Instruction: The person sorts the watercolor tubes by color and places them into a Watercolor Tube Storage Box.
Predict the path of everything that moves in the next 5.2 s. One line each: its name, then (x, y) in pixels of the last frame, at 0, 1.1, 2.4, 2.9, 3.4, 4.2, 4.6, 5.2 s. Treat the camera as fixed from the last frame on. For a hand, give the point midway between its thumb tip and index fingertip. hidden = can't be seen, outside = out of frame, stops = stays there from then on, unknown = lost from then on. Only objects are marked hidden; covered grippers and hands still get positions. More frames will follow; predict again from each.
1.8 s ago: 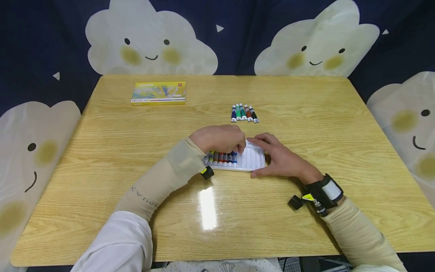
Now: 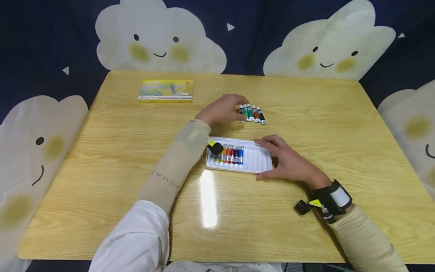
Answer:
dark blue paint tube: (241, 113) (239, 115) (239, 115) (237, 112) (239, 112) (242, 124) (245, 129) (247, 137)
left hand: (249, 112) (244, 121) (243, 119) (241, 114) (243, 112) (245, 120) (248, 125) (251, 138)

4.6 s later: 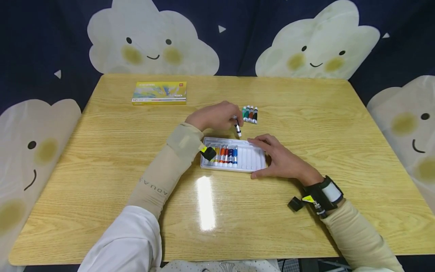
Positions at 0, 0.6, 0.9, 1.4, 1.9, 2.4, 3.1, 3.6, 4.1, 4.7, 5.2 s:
dark blue paint tube: (237, 128) (239, 136) (240, 144) (241, 150) (242, 154) (241, 156) (241, 159) stops
left hand: (241, 124) (244, 137) (244, 146) (246, 153) (246, 157) (246, 157) (244, 156) (243, 160) stops

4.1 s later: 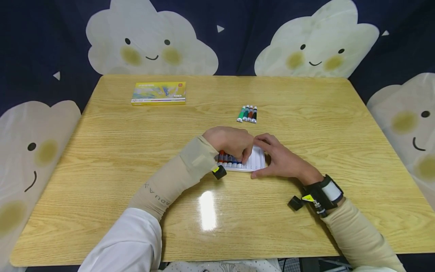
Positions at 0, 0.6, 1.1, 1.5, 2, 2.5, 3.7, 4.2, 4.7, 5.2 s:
left hand: (243, 161) (242, 161) (240, 160) (243, 159) (244, 150) (247, 139) (247, 119) (245, 121) stops

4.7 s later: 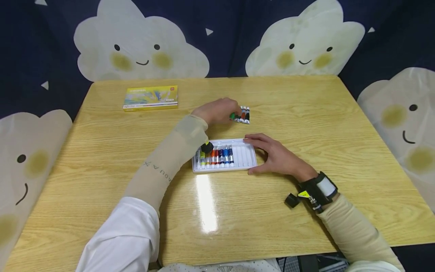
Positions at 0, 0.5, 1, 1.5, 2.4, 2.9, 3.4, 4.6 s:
light green paint tube: (233, 116) (235, 119) (230, 119) (232, 115) (233, 124) (235, 133) (236, 142) (236, 154)
left hand: (239, 121) (236, 121) (233, 120) (237, 112) (241, 118) (242, 127) (243, 136) (240, 150)

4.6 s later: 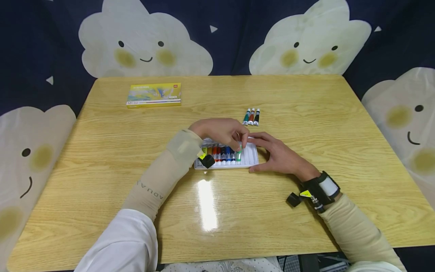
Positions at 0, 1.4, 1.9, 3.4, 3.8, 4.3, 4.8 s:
left hand: (243, 149) (242, 150) (242, 150) (249, 129) (245, 115) (251, 118) (254, 125)

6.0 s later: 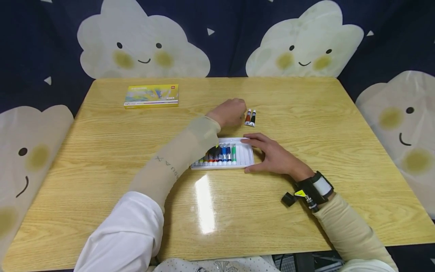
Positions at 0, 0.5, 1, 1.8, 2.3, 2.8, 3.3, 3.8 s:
dark green paint tube: (242, 117) (241, 115) (240, 113) (237, 115) (238, 123) (240, 142) (240, 152) (239, 154)
left hand: (244, 116) (245, 113) (238, 116) (237, 111) (239, 117) (245, 135) (245, 145) (245, 147)

